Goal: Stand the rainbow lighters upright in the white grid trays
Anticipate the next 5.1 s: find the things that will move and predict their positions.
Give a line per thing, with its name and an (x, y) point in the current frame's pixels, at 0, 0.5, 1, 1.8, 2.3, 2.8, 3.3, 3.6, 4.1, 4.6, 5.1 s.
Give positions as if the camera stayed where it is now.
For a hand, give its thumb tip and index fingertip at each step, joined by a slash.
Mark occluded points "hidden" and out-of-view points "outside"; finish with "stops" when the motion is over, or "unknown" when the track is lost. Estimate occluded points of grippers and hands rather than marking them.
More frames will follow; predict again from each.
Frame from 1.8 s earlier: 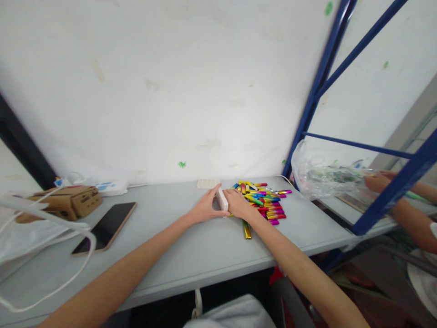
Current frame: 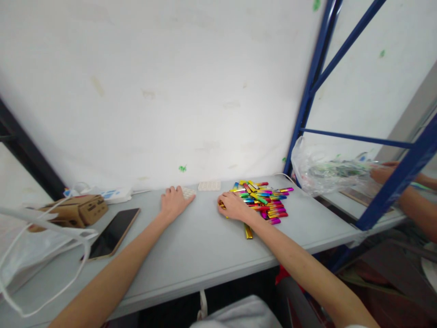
white grid tray: (209, 186) (209, 186) (203, 205) (200, 205) (200, 204) (204, 208) (207, 209) stops
gold rainbow lighter: hidden hidden hidden hidden hidden (241, 177) (222, 186) (223, 185) (214, 191) (220, 193) (213, 196)
left hand: (193, 194)/(180, 191) (207, 196)/(205, 192) (200, 211)/(196, 212) (198, 214)/(195, 202) (198, 214)/(196, 202) (203, 217)/(202, 203) (205, 219)/(204, 204) (201, 220)/(202, 202) (205, 222)/(203, 206) (206, 224)/(204, 206) (202, 224)/(201, 208)
right hand: (221, 206)/(219, 204) (219, 200)/(219, 198) (239, 190)/(240, 190) (242, 183)/(241, 180) (248, 183)/(246, 178) (239, 174)/(238, 174) (218, 185)/(220, 188) (213, 189)/(222, 192) (212, 183)/(213, 196) (217, 185)/(224, 197) (210, 188)/(207, 194)

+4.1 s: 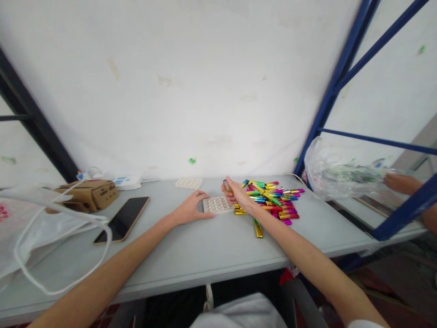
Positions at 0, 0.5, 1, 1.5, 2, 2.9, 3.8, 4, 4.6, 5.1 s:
gold rainbow lighter: (227, 186) (231, 188) (224, 191) (210, 193) (209, 195) stops
blue and gold lighter: hidden hidden hidden hidden hidden hidden (244, 180) (240, 174) (229, 187) (231, 185)
right hand: (225, 178)/(225, 192) (228, 180)/(235, 193) (222, 183)/(217, 189) (211, 190)/(211, 187) (207, 193)/(207, 191) (246, 186)/(239, 184) (241, 179)/(240, 177) (238, 172)/(235, 172) (224, 180)/(228, 189) (222, 182)/(230, 194)

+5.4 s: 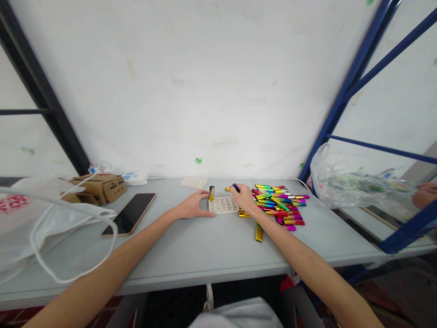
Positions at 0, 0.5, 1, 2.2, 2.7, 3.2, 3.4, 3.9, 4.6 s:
blue and gold lighter: (236, 189) (224, 191) (215, 195) (212, 195) (212, 195) (212, 195) (212, 195) (212, 195) hidden
gold rainbow lighter: (228, 189) (228, 189) (228, 189) (230, 185) (236, 187) (233, 188) (232, 188) (220, 199) (212, 198)
right hand: (230, 186)/(236, 195) (220, 191)/(221, 194) (216, 196)/(217, 197) (234, 186)/(232, 186) (235, 176)/(233, 184) (231, 181)/(236, 193) (231, 182)/(235, 195) (217, 193)/(219, 195) (213, 197)/(217, 193)

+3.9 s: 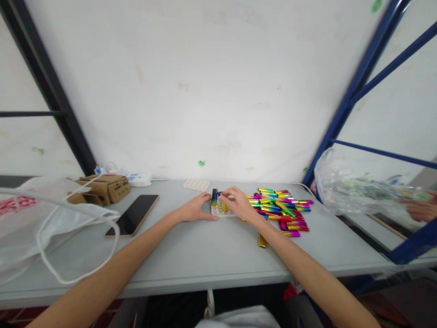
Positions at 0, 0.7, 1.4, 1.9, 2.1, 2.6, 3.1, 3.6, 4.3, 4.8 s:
gold rainbow lighter: (223, 202) (215, 201) (215, 200) (215, 200) (215, 200) (215, 200) (215, 200) (215, 200) hidden hidden
red and gold lighter: hidden hidden hidden (248, 193) (248, 186) (240, 197) (236, 193) (227, 204) (215, 204) (215, 203)
right hand: (220, 197)/(222, 198) (216, 200)/(220, 197) (249, 197)/(247, 199) (247, 196)/(246, 194) (246, 184)/(244, 185) (235, 184)/(233, 193) (231, 192)/(238, 201) (220, 201)/(225, 206) (213, 212)/(218, 209) (245, 196)/(247, 197)

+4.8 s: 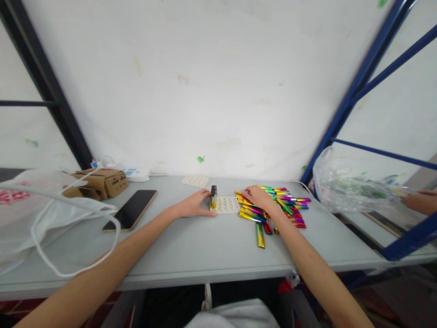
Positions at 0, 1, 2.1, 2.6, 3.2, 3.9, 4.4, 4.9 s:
magenta and gold lighter: hidden (239, 189) (227, 198) (220, 201) (214, 202) (214, 202) (214, 202) (210, 204)
gold rainbow lighter: hidden hidden hidden hidden hidden (263, 188) (246, 180) (239, 189)
right hand: (243, 193)/(245, 193) (236, 181)/(236, 190) (221, 196)/(227, 202) (219, 202)/(222, 206) (218, 200)/(223, 208) (264, 193)/(263, 194) (243, 179)/(242, 182) (234, 188)/(241, 197)

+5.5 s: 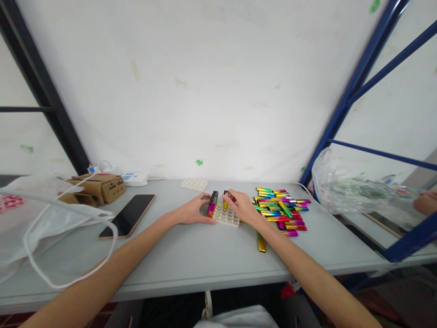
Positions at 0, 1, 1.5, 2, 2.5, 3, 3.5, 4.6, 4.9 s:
green and gold lighter: hidden hidden (261, 191) (249, 183) (244, 192) (245, 193) (238, 193) (222, 204) (220, 202)
right hand: (223, 196)/(227, 202) (245, 191)/(242, 189) (264, 193)/(262, 189) (248, 185)/(247, 181) (240, 184)/(237, 190) (241, 185)/(245, 197) (237, 184)/(231, 194) (219, 201)/(225, 202) (219, 202)/(227, 206)

